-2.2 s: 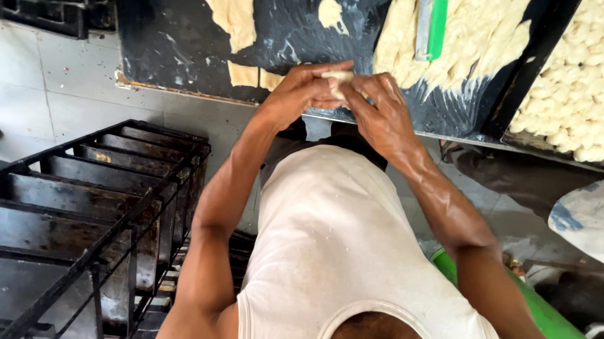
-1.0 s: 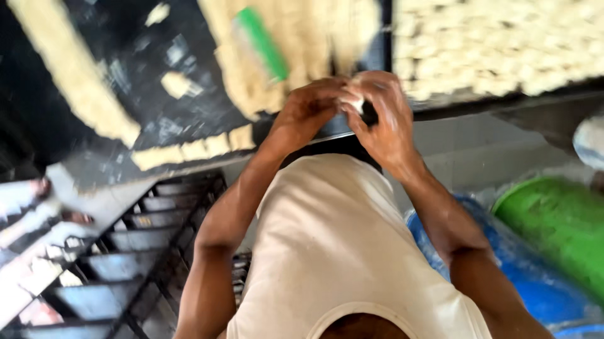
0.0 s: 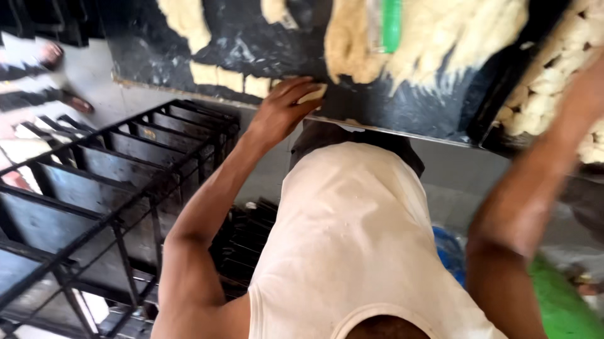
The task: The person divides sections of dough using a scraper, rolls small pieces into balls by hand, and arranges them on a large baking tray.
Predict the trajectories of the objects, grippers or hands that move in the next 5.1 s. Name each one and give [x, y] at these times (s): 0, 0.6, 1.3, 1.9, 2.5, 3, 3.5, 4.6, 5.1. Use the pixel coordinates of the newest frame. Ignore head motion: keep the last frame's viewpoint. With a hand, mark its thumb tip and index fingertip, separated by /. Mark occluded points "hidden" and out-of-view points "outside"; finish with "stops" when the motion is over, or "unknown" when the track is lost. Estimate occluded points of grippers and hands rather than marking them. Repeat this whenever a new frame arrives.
small dough piece: [312, 93] [227, 65] [236, 91] [298, 74] [417, 120] hidden hidden hidden hidden
small dough piece: hidden hidden hidden hidden hidden hidden [206, 73] [260, 60] [237, 86]
left hand: [309, 104]/[317, 94] [227, 72]/[227, 55] [243, 96]/[256, 76] [293, 84]/[294, 66] [396, 120]/[420, 111] [317, 45]/[326, 39] [220, 80]/[224, 68] [256, 62]/[265, 46] [240, 95]/[259, 72]
right hand: [506, 20]/[516, 9] [274, 51]/[264, 47] [245, 96]/[231, 86] [296, 140]/[288, 127] [416, 121]/[423, 115] unknown

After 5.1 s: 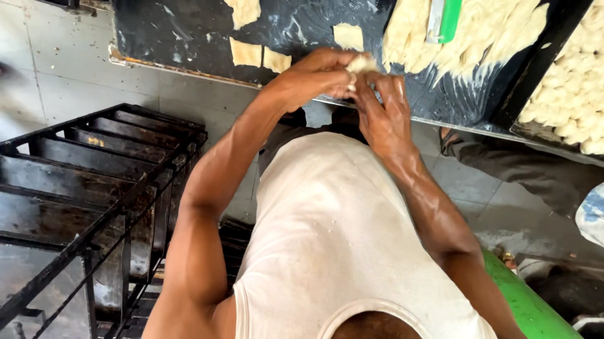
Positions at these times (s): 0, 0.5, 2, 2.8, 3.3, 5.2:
small dough piece: [360, 66] [410, 86] hidden hidden hidden hidden
small dough piece: [277, 60] [277, 60] [277, 60] [295, 78] [303, 88] hidden
small dough piece: [245, 53] [245, 53] [245, 53] [245, 53] [245, 53] [222, 57]
left hand: [357, 76]/[373, 54] [406, 88]/[414, 69] [237, 64]/[231, 35] [289, 79]/[301, 68] [303, 90]/[316, 75] [216, 82]/[214, 49]
right hand: [359, 92]/[361, 78] [420, 86]/[427, 73] outside [303, 78]/[304, 55] [306, 101]/[309, 88] outside

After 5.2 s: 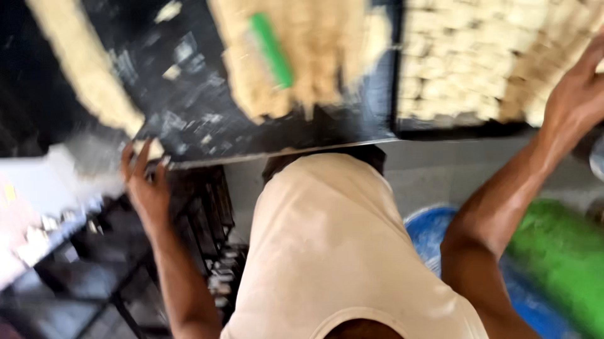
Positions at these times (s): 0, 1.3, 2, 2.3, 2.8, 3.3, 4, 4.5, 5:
small dough piece: [149, 149] [188, 122] [230, 125] [241, 122] [279, 119] [434, 98] hidden hidden hidden
left hand: [158, 164]/[146, 143] [121, 148]/[121, 136] [171, 146]/[177, 125] [183, 154]/[178, 135] [238, 135]/[244, 125] [325, 126]/[346, 109] [165, 127]/[165, 113] [119, 145]/[117, 132] [239, 104]/[187, 50]
right hand: [596, 46]/[603, 28] [173, 40]/[169, 40] [174, 156]/[160, 153] [184, 149]/[173, 138] [240, 155]/[235, 139] [443, 126]/[455, 111] [453, 23]/outside outside [204, 106]/[186, 59]

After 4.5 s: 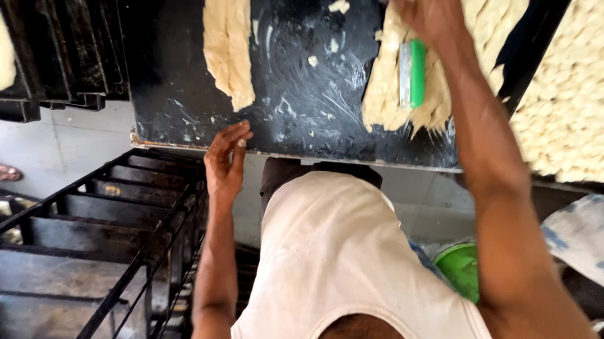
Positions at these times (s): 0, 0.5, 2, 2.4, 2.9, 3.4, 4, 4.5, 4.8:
green-handled dough scraper: [412, 74] [412, 74] hidden hidden hidden hidden [312, 116] [348, 122] [402, 129]
long dough strip: hidden [402, 120] [379, 174] [412, 191] [446, 193] [408, 182] stops
small dough piece: hidden hidden hidden hidden hidden hidden hidden [290, 122] [295, 133]
left hand: [244, 137]/[252, 123] [372, 121]/[360, 64] [317, 162]/[311, 148] [315, 164]/[315, 149] [319, 165]/[326, 146] [289, 163]/[304, 148] [286, 157]/[266, 124] [286, 123]/[290, 106] [302, 150]/[300, 127]
right hand: [388, 19]/outside [420, 123]/[435, 82] [368, 197]/[401, 152] [342, 201]/[373, 155] [322, 211]/[342, 156] unknown

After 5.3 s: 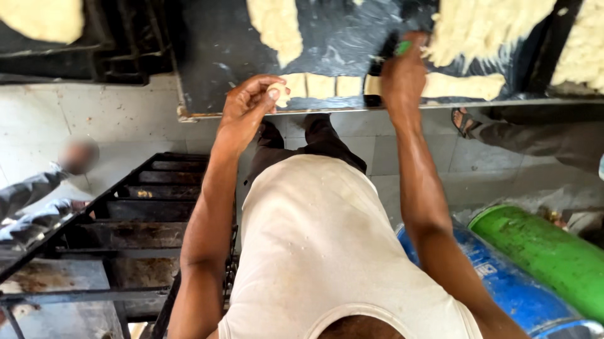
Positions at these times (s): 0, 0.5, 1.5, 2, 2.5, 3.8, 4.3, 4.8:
green-handled dough scraper: [402, 49] [455, 44] [569, 11] outside stops
small dough piece: [277, 94] [321, 86] [385, 65] [372, 53] [392, 64] [493, 51] hidden hidden
small dough piece: hidden hidden [472, 57] [472, 57] [472, 57] [472, 57] [472, 57] [421, 61]
left hand: [278, 91]/[281, 83] [324, 97]/[326, 81] [384, 65]/[387, 49] [375, 49]/[378, 36] [385, 75]/[394, 47] [475, 48]/[483, 39] [481, 11]/[492, 4] [422, 76]/[433, 63]
right hand: [404, 60]/[417, 34] [450, 67]/[470, 38] [541, 5]/outside [495, 83]/[499, 69] [395, 64]/[401, 49] [489, 57]/[501, 39] unknown

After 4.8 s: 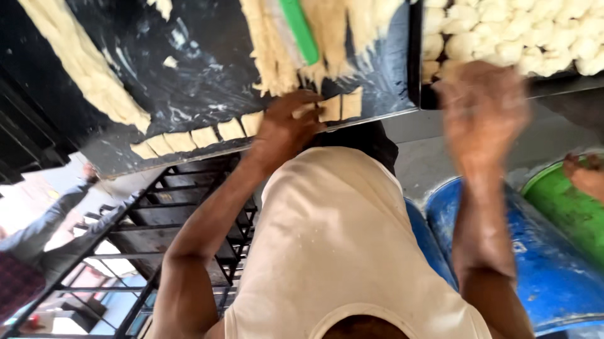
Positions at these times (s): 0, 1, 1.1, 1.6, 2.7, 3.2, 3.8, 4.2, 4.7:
small dough piece: [305, 112] [175, 79] [157, 74] [171, 117] [321, 107] hidden hidden hidden hidden
small dough piece: [328, 108] [328, 108] [328, 108] [328, 108] [328, 108] [328, 108] [246, 116] [221, 99] [187, 77]
small dough scrap: hidden hidden hidden hidden [186, 29] [186, 29] [137, 56] [110, 70] [164, 119]
left hand: [315, 124]/[318, 110] [152, 45]/[147, 49] [174, 66]/[169, 52] [194, 109]/[203, 84] [320, 98]/[334, 88] [259, 68]/[274, 62] [243, 134]/[245, 122] [130, 57]/[138, 59] [178, 79]/[178, 60]
right hand: [451, 78]/[460, 73] [202, 91]/[180, 86] [211, 100]/[196, 98] [199, 126]/[182, 117] [322, 120]/[320, 108] unknown

